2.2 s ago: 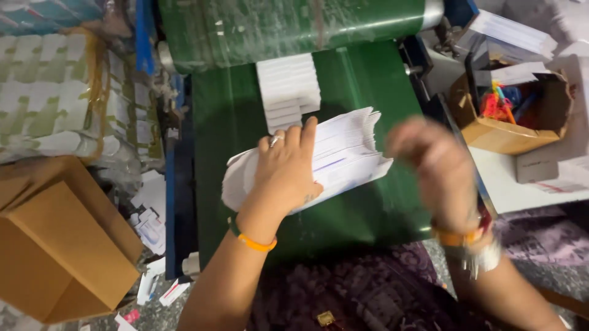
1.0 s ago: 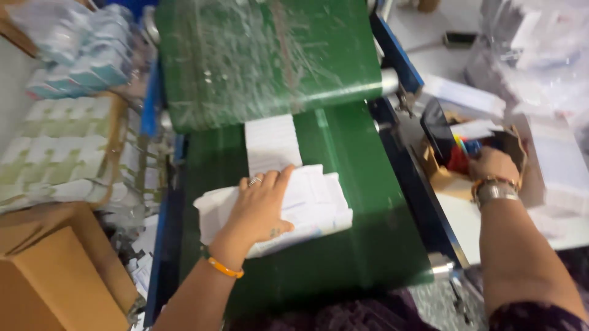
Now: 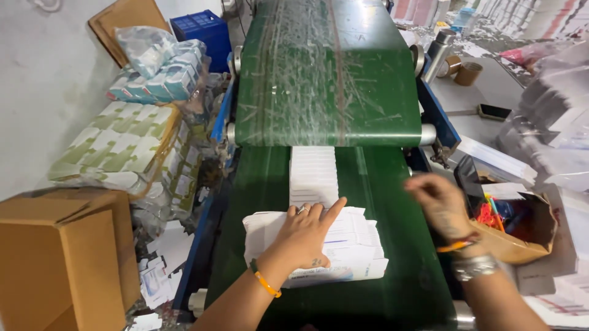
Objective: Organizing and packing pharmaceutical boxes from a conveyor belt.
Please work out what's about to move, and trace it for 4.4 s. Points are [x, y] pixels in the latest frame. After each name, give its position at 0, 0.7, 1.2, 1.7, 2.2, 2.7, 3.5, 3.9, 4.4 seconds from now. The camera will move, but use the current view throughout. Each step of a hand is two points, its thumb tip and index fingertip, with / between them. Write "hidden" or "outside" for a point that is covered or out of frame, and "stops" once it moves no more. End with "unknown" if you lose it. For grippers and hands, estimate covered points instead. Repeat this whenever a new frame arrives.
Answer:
stack of flat white cartons: [316, 246] [330, 251] [332, 228] [327, 228] [322, 239] [316, 240] [317, 246] [330, 254] [317, 270]
red rubber band: [408, 185] [335, 206] [376, 200] [351, 215] hidden hidden hidden hidden hidden
left hand: [325, 269]/[339, 199] [326, 274]/[340, 208] [326, 242]/[351, 190] [323, 230]/[342, 182] [331, 225]/[333, 187] [245, 237]/[244, 231] [246, 250]/[245, 234] [332, 267]/[323, 209] [309, 292]/[291, 231]
right hand: [417, 190]/[416, 182] [348, 201]/[341, 204] [457, 208]/[447, 226] [356, 229]/[351, 187] [339, 256]/[323, 210] [319, 254]/[308, 201] [324, 259]/[305, 203] [367, 267]/[352, 216] [398, 263]/[386, 226]

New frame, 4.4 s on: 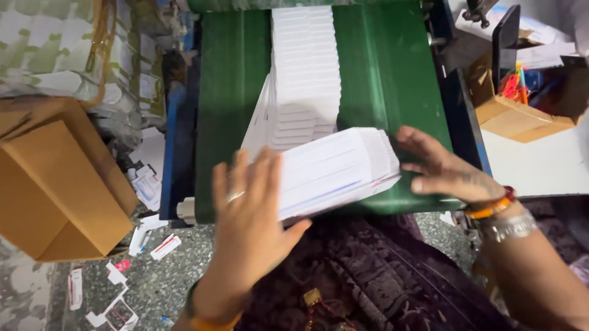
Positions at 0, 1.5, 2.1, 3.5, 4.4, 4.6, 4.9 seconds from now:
stack of flat white cartons: [318, 177] outside hidden hidden hidden hidden hidden
stack of flat white cartons: [299, 83] [299, 83] [304, 129] [299, 101] [313, 117] [315, 116] [321, 120]
left hand: [306, 221]/[275, 154] [263, 208]/[234, 179] [272, 196]/[258, 171] [280, 115]/[266, 95] [287, 126]/[275, 106] [289, 127]/[277, 106] [293, 120]/[287, 101]
right hand: [415, 176]/[402, 127] [581, 211]/outside [354, 192]/[354, 165] [318, 111]/[336, 96] [326, 126]/[345, 108] [331, 130]/[346, 108] [339, 128]/[358, 107]

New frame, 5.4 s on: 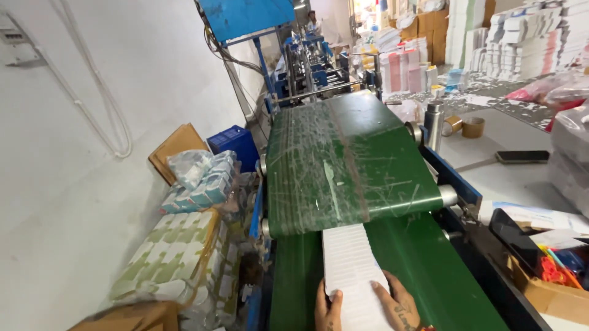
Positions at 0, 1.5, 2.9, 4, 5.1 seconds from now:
stack of flat white cartons: [354, 283] [355, 298] [361, 292] [362, 298] [370, 298]
left hand: [339, 291]/[328, 276] [336, 305]/[320, 289] [338, 279]/[330, 274] [336, 289]/[328, 281] [344, 255]/[340, 252]
right hand: [374, 285]/[382, 274] [374, 299]/[380, 285] [377, 274]/[381, 272] [380, 284]/[381, 280] [370, 243]/[361, 249]

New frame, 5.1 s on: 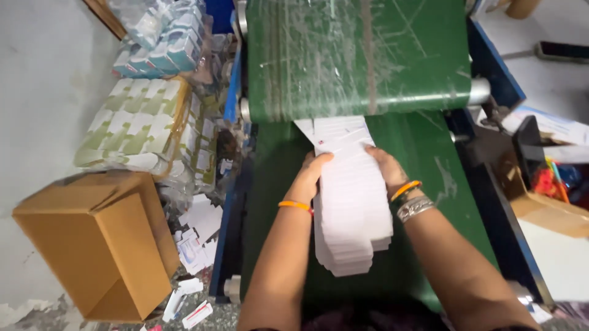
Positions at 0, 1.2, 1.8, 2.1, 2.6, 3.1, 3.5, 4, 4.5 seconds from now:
stack of flat white cartons: [352, 198] [373, 237] [410, 223] [367, 215] [369, 231] [362, 220] [366, 220] [361, 229] [361, 238]
red rubber band: hidden hidden hidden hidden hidden hidden hidden [463, 167] [387, 191]
left hand: [331, 155]/[326, 149] [350, 276]/[329, 215] [370, 267]/[364, 180] [355, 240]/[368, 178] [358, 258]/[370, 188] [361, 244]/[372, 175] [367, 247]/[380, 177] [357, 246]/[385, 183] [366, 257]/[387, 189]
right hand: [367, 146]/[353, 151] [394, 303]/[395, 225] [363, 275]/[348, 240] [370, 306]/[353, 287] [420, 207]/[421, 171] [552, 197]/[552, 194] [556, 186]/[557, 184] [478, 160]/[478, 162] [418, 204]/[405, 194]

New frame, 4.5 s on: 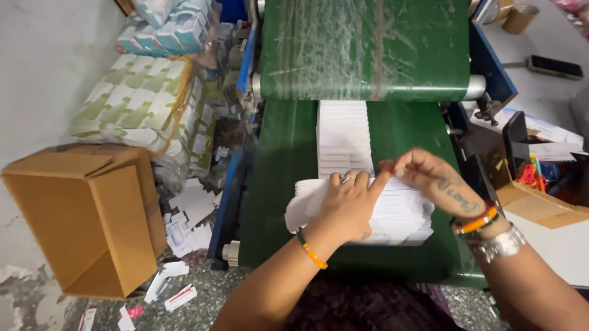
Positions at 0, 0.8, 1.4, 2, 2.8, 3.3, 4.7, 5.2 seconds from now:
stack of flat white cartons: [359, 211] [354, 196] [342, 204] [341, 204] [345, 208] [352, 210] [343, 238] [443, 291]
red rubber band: [387, 167] [423, 141] [387, 171] [377, 177] hidden hidden hidden [467, 253]
left hand: [362, 230]/[386, 167] [355, 210]/[387, 157] [377, 206]/[368, 154] [289, 210]/[287, 212] [299, 209]/[296, 180] [334, 221]/[332, 176] [312, 267]/[294, 210] [404, 274]/[438, 233]
right hand: [413, 176]/[402, 169] [409, 162]/[404, 119] [375, 222]/[366, 173] [359, 222]/[353, 177] [363, 224]/[345, 169] [372, 233]/[348, 178] [410, 265]/[421, 202] [448, 296]/[464, 271]

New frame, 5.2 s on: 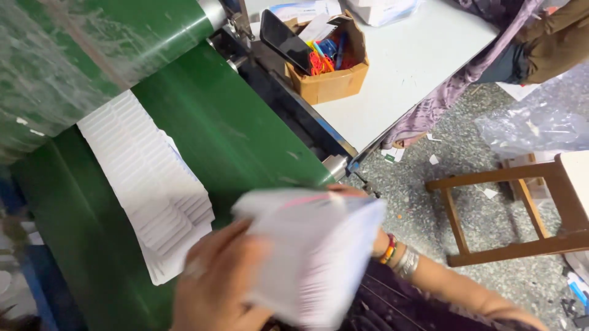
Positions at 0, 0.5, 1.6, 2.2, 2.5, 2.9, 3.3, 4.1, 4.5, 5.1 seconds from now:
stack of flat white cartons: [308, 253] [490, 72] hidden hidden hidden hidden hidden hidden hidden hidden
stack of flat white cartons: [149, 184] [149, 184] [135, 241] [162, 225] [159, 224] [156, 226] [151, 225] [154, 222] [158, 234] [150, 241]
left hand: [261, 288]/[252, 238] [247, 269]/[217, 233] [151, 302]/[153, 277] [150, 237]/[129, 219] [152, 238]/[128, 225] [151, 241]/[125, 228] [149, 244]/[123, 232] [153, 246]/[134, 233] [136, 244]/[121, 227] [136, 250]/[117, 235]
right hand: [325, 231]/[321, 203] [443, 130]/[482, 109] [220, 235]/[218, 212] [197, 193]/[201, 173] [194, 197]/[197, 176] [193, 207]/[194, 183] [191, 213]/[195, 188] [199, 218]/[207, 190] [182, 198]/[192, 178] [181, 207]/[185, 184]

